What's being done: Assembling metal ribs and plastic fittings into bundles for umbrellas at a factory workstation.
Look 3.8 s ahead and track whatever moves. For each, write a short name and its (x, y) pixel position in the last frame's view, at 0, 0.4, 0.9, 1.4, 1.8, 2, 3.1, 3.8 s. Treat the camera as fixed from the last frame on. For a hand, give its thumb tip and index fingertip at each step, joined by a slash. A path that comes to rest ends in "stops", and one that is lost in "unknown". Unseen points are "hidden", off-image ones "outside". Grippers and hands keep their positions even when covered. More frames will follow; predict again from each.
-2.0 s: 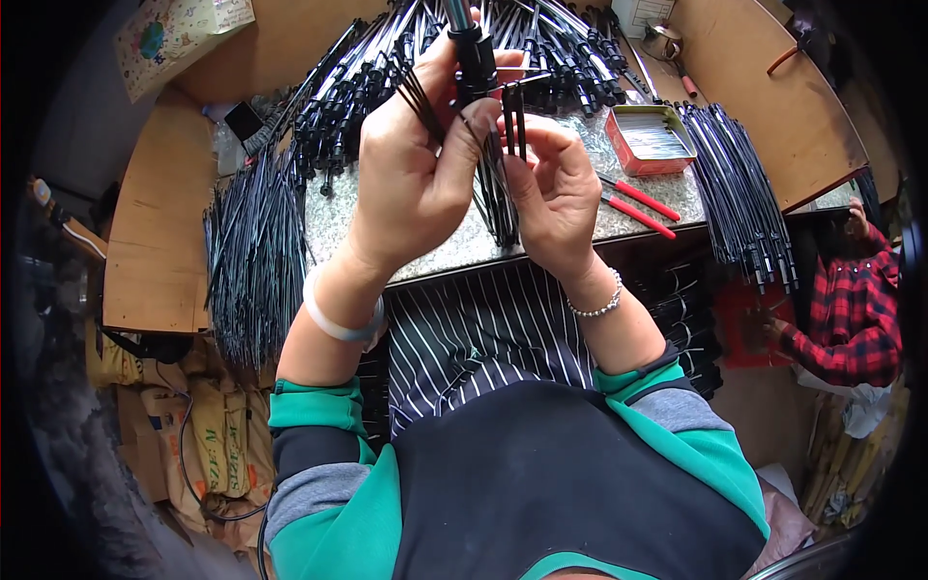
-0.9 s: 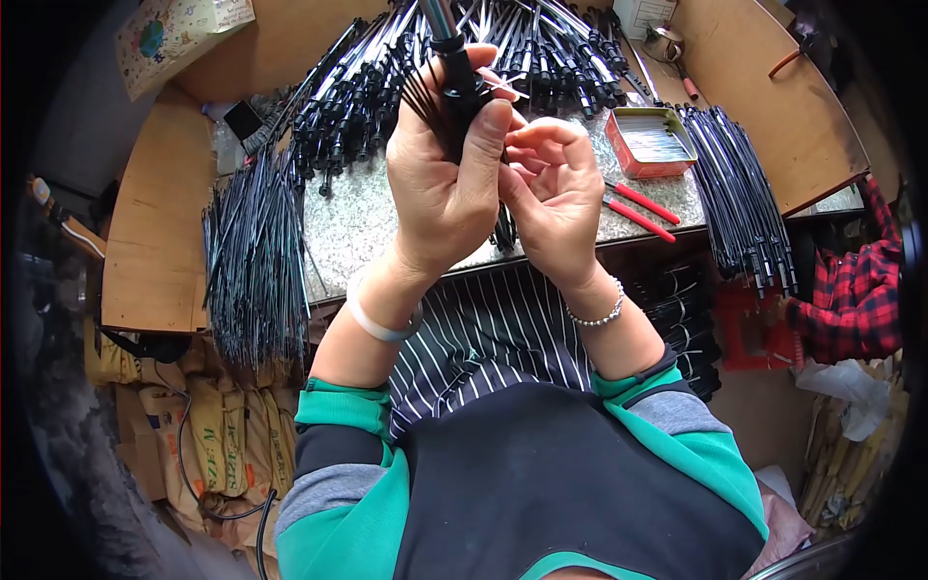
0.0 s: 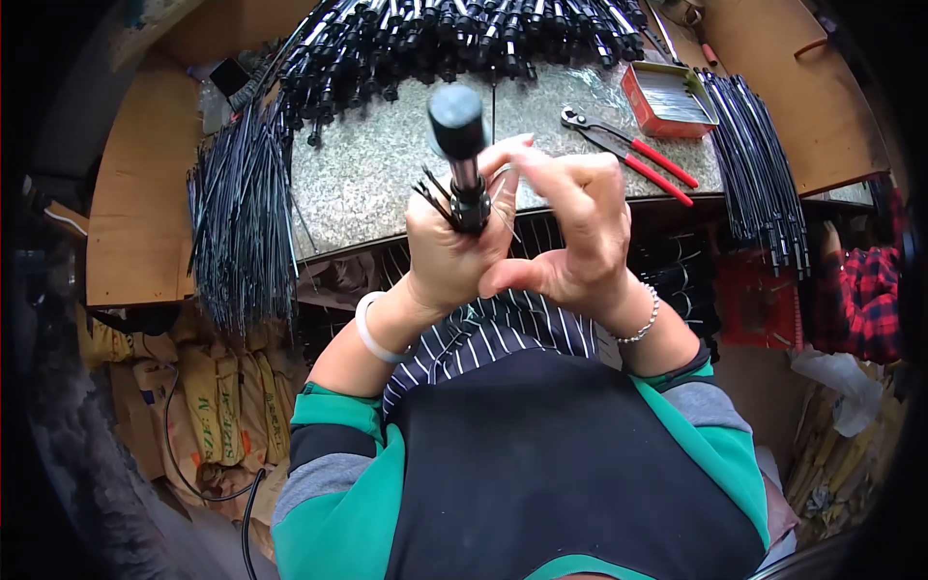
umbrella shaft with black ribs: (468, 210) (449, 219) (426, 178) (437, 185) (448, 207) (436, 206) (460, 209) (588, 259)
red-handled pliers: (626, 151) (626, 151) (609, 162) (537, 224) (554, 275) (544, 245) (554, 236) (588, 143)
left hand: (517, 170)/(524, 155) (494, 189)/(507, 150) (467, 161)/(480, 136) (474, 170)/(490, 152) (491, 195)/(505, 164) (482, 196)/(496, 164) (483, 206)/(508, 176) (589, 360)/(639, 353)
right hand: (483, 276)/(521, 159) (570, 203)/(576, 235) (644, 205)/(631, 204) (594, 268)/(587, 254) (609, 358)/(564, 306) (589, 306)/(576, 261) (584, 260)/(597, 249) (599, 180)/(522, 207)

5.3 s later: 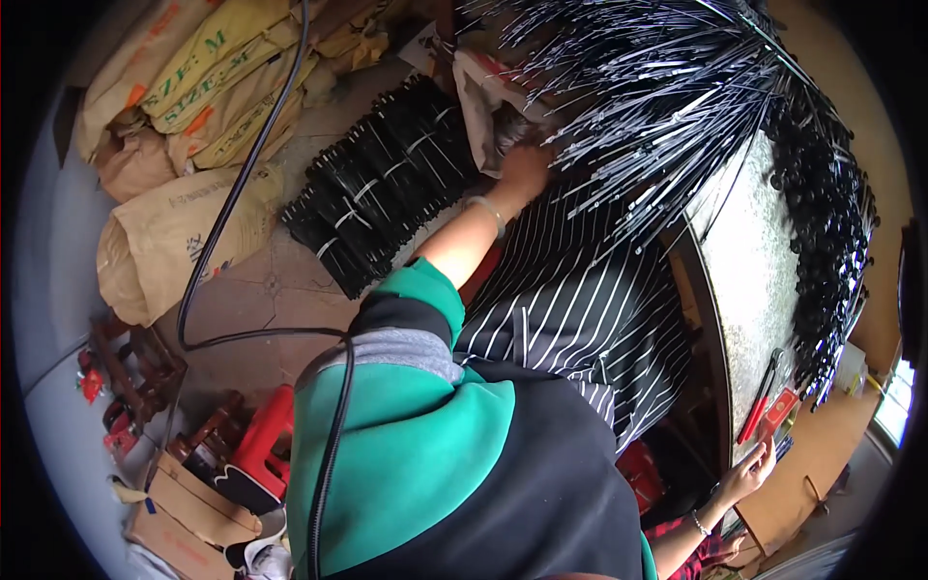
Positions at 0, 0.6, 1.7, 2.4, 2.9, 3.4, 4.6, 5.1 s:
bundle of black umbrella frames: (744, 472) (744, 472) (744, 472) (744, 472) (741, 466) (766, 498) (824, 475) (795, 417)
white plastic tying strap: hidden (667, 461) (774, 570) (746, 450) (745, 443) (756, 490) (857, 392) (794, 372)
left hand: (546, 158)/(554, 142) (730, 449)/(751, 449) outside/(765, 578) (747, 439)/(762, 410) (765, 419)/(750, 414) (782, 483)/(790, 455) (786, 430)/(815, 439) (768, 386)/(794, 372)
right hand: (763, 445)/(771, 437) (722, 440)/(721, 422) (674, 521)/(682, 465) (761, 460)/(744, 453) (755, 456)/(740, 439) (762, 498)/(750, 478) (856, 353)/(827, 375) (791, 349)/(780, 351)

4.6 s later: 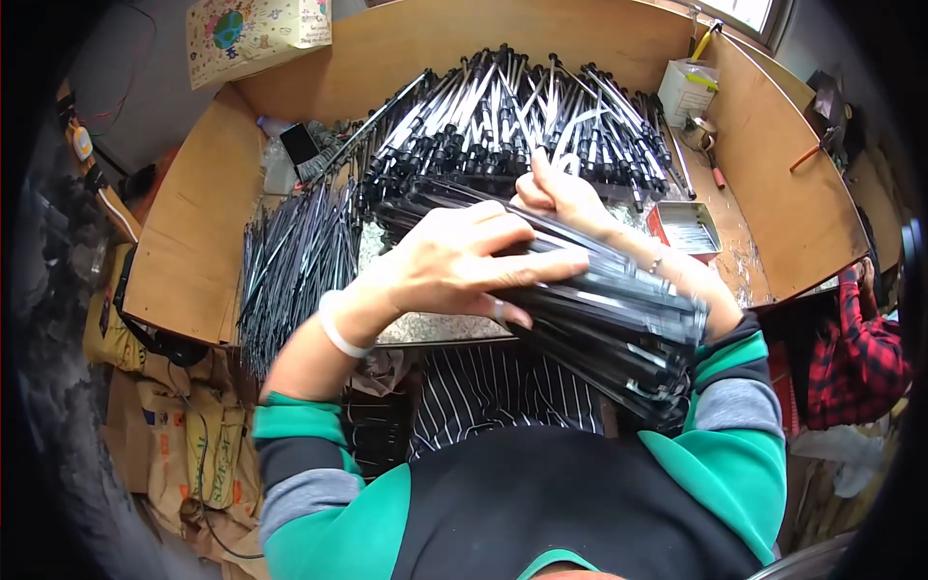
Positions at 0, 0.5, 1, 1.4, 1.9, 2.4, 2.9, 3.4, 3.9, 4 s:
bundle of black umbrella frames: (558, 287) (528, 299) (521, 304) (524, 302) (539, 298) (524, 316) (545, 323) stops
white plastic tying strap: (563, 157) (549, 253) (510, 302) (514, 296) (524, 291) (520, 325) (529, 309) (557, 296) (541, 296) (538, 292)
left hand: (522, 324)/(569, 265) (516, 312)/(511, 276) (513, 311)/(502, 323) (512, 310)/(493, 319) (567, 220)/(560, 217) (529, 337)/(543, 289) (550, 281)/(561, 274) (552, 303)/(550, 298) (533, 298)/(532, 287) (532, 306)/(526, 301)
right hand: (532, 154)/(551, 207) (528, 251)/(542, 255) (514, 272)/(535, 266) (536, 287)/(567, 258) (559, 238)/(555, 270) (502, 280)/(518, 305) (525, 269)/(534, 295) (541, 241)/(550, 276) (545, 271)/(555, 294) (547, 262)/(555, 289)

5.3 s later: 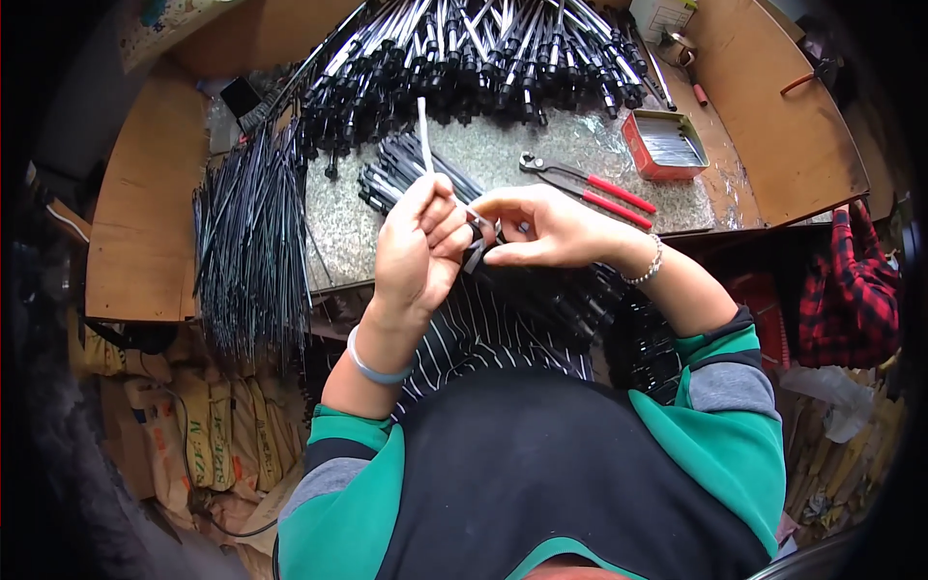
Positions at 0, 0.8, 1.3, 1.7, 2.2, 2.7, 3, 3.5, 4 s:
bundle of black umbrella frames: (490, 236) (491, 241) (483, 243) (507, 252) (540, 398) (350, 411) (327, 379) (308, 362) (308, 362)
white plastic tying strap: (471, 225) (504, 239) (488, 234) (476, 232) (519, 374) (340, 396) (329, 373) (308, 359) (308, 359)
left hand: (428, 176)/(438, 194) (486, 211)/(495, 203) (413, 230)/(426, 212) (464, 284)/(482, 281) (492, 402)/(529, 391) (340, 407)/(355, 384) (321, 385)/(329, 376) (367, 332)/(365, 330) (443, 364)/(441, 339)
right hand: (492, 258)/(464, 221) (502, 218)/(490, 203) (550, 247)/(567, 246) (503, 286)/(492, 204) (561, 417)/(524, 380) (354, 380)/(364, 375) (423, 349)/(427, 348) (557, 276)/(571, 245) (598, 287)/(610, 275)

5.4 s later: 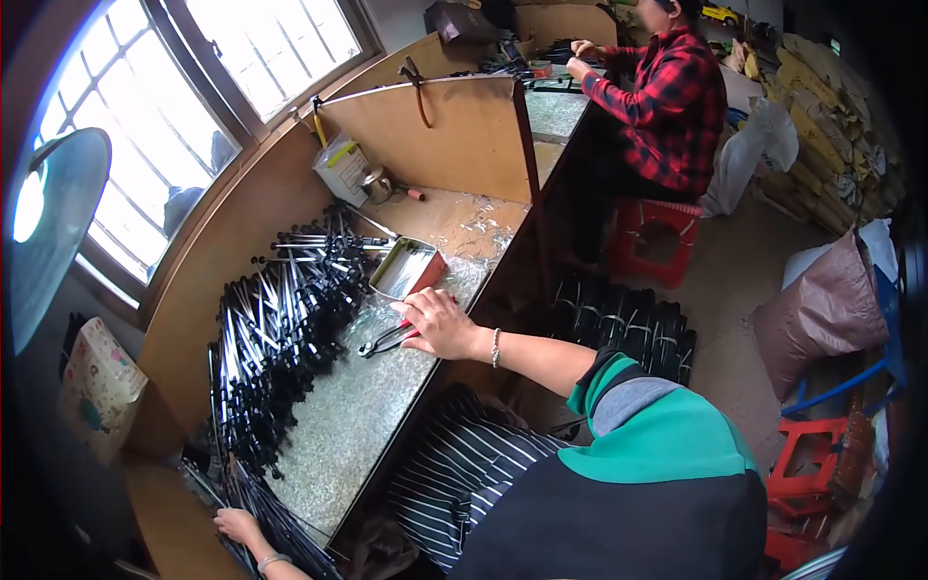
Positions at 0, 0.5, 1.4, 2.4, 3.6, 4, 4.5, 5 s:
bunch of thin black umbrella ribs: (220, 500) (177, 463) (287, 402) (392, 448) (365, 462) (374, 460) (355, 437) (312, 462)
left hand: (227, 513)/(226, 517) (191, 466)/(180, 469) (343, 426)/(326, 423) (440, 480)/(462, 480) (417, 501)/(443, 503) (421, 492)/(447, 499) (473, 490)/(478, 498) (286, 426)/(207, 418)
right hand: (405, 346)/(397, 303) (344, 399)/(322, 354) (232, 406)/(255, 415) (413, 443)/(427, 450) (411, 415)/(399, 412) (410, 418)/(397, 412) (396, 458)/(383, 456) (389, 469)/(380, 481)

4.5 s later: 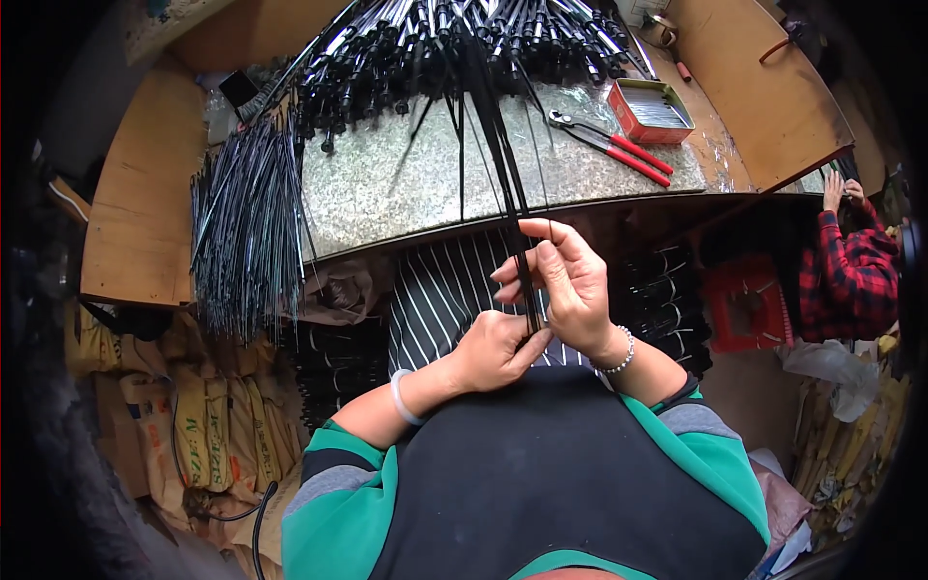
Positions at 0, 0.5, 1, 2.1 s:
bunch of thin black umbrella ribs: (503, 181) (470, 163) (408, 89) (468, 137)
left hand: (547, 340)/(536, 349) (488, 97)/(366, 9) outside (456, 39)/outside
right hand: (541, 245)/(520, 228) (551, 256)/(511, 254) (555, 232)/(542, 236) (562, 277)/(522, 255)

